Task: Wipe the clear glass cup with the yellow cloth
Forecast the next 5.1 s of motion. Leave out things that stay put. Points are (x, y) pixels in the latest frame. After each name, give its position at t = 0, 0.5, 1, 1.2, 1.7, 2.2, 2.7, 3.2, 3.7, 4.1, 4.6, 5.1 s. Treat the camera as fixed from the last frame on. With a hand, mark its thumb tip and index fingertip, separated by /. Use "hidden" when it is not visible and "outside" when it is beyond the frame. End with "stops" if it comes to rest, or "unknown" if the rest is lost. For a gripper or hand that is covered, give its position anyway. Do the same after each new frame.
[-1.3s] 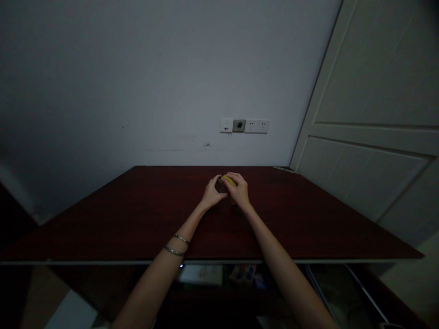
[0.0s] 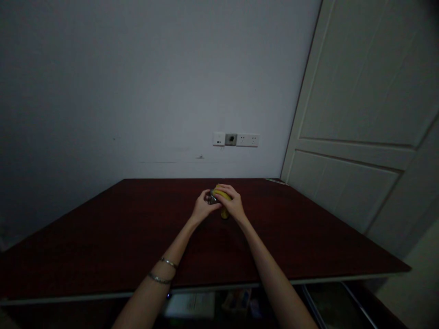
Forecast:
left hand: (221, 205)/(213, 192) (219, 202)/(211, 192) (219, 202)/(210, 192) (221, 203)/(212, 193) (219, 202)/(210, 192) (221, 205)/(211, 193) (219, 208)/(210, 193) (222, 212)/(214, 195) (218, 202)/(215, 198) (215, 198)/(215, 198) (218, 209)/(215, 198) (216, 208)/(211, 193)
right hand: (218, 195)/(216, 189) (217, 196)/(216, 191) (217, 196)/(216, 191) (219, 193)/(218, 189) (218, 193)/(217, 189) (220, 191)/(219, 187) (217, 194)/(216, 190) (219, 192)/(219, 189) (218, 200)/(217, 185) (214, 210)/(216, 186) (217, 199)/(219, 187) (215, 198)/(216, 189)

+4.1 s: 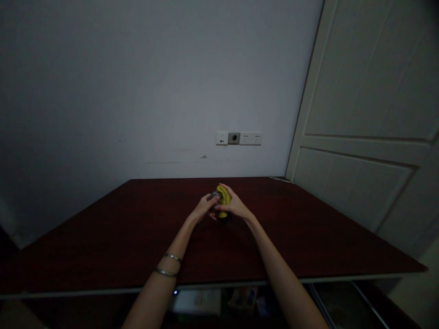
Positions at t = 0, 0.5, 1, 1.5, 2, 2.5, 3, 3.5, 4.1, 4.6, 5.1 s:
yellow cloth: (224, 199) (226, 199) (223, 202) (221, 203) (222, 202) (220, 201) (214, 196) (217, 197) (219, 199) stops
left hand: (219, 197)/(219, 197) (221, 208)/(219, 196) (220, 207)/(215, 192) (220, 208)/(212, 192) (221, 211)/(213, 191) (222, 211)/(214, 191) (220, 208)/(213, 189) (220, 210)/(214, 190) (221, 207)/(214, 191) (221, 207)/(214, 192) (219, 203)/(215, 193)
right hand: (218, 208)/(220, 184) (221, 198)/(223, 186) (219, 196)/(220, 188) (220, 195)/(218, 190) (218, 197)/(217, 192) (217, 197)/(214, 192) (212, 199)/(206, 195) (214, 199)/(209, 196) (216, 199)/(212, 193) stops

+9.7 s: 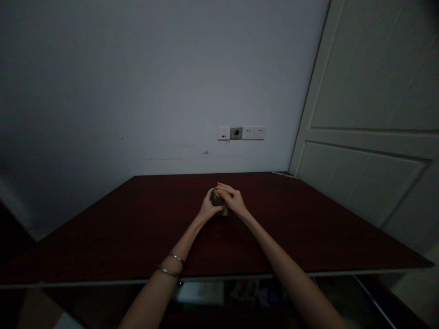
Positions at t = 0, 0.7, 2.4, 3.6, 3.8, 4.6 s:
left hand: (225, 207)/(218, 190) (223, 206)/(216, 189) (224, 208)/(217, 192) (227, 206)/(219, 194) (227, 205)/(219, 194) (223, 198)/(220, 196)
right hand: (220, 192)/(216, 188) (217, 195)/(213, 191) (220, 199)/(216, 194) (224, 194)/(220, 189) (224, 194)/(221, 189) (224, 200)/(221, 184)

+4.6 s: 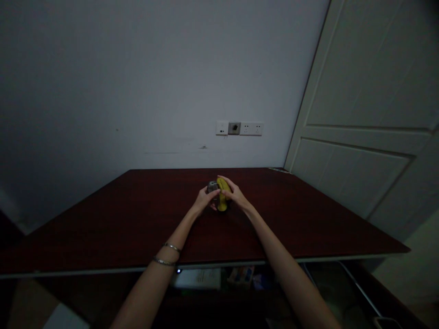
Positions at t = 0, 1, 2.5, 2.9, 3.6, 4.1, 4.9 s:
left hand: (220, 190)/(218, 189) (223, 199)/(216, 182) unknown
right hand: (221, 191)/(219, 177) (216, 189)/(220, 179) (215, 185)/(211, 182) (216, 189)/(212, 186) (220, 185)/(216, 182) (224, 183)/(220, 181) (216, 201)/(219, 178)

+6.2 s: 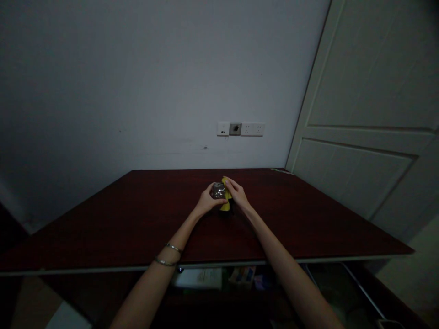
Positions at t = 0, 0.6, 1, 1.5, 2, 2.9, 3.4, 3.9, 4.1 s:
yellow cloth: (226, 195) (226, 193) (223, 190) (222, 188) (221, 186) (223, 189) (218, 188) (225, 197) (225, 199)
right hand: (226, 183)/(223, 178) (224, 183)/(220, 179) (219, 185)/(215, 180) (218, 189)/(213, 187) (216, 189)/(211, 187) (220, 189)/(215, 185) (215, 192)/(210, 189) (221, 190)/(218, 186) (222, 185)/(219, 183)

